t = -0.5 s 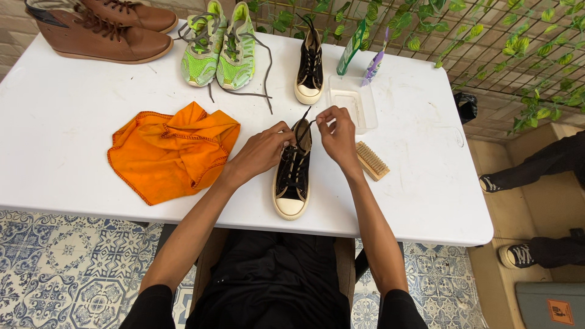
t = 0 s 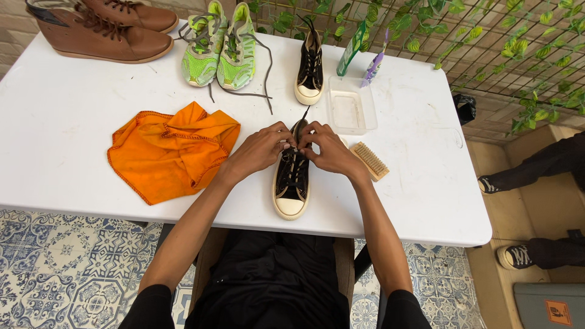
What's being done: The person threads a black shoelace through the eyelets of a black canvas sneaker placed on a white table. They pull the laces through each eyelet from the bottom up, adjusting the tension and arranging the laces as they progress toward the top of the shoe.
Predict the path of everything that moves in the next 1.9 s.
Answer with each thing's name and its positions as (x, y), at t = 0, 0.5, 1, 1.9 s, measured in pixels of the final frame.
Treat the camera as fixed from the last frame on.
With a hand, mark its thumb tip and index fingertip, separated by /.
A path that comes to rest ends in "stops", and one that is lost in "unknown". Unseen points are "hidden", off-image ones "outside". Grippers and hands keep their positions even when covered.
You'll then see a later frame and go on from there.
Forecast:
left hand: (286, 144)/(286, 149) (284, 143)/(285, 151) (288, 143)/(282, 149) (218, 155)/(221, 131)
right hand: (302, 151)/(303, 153) (307, 118)/(306, 105) (297, 153)/(309, 155) (310, 137)/(313, 141)

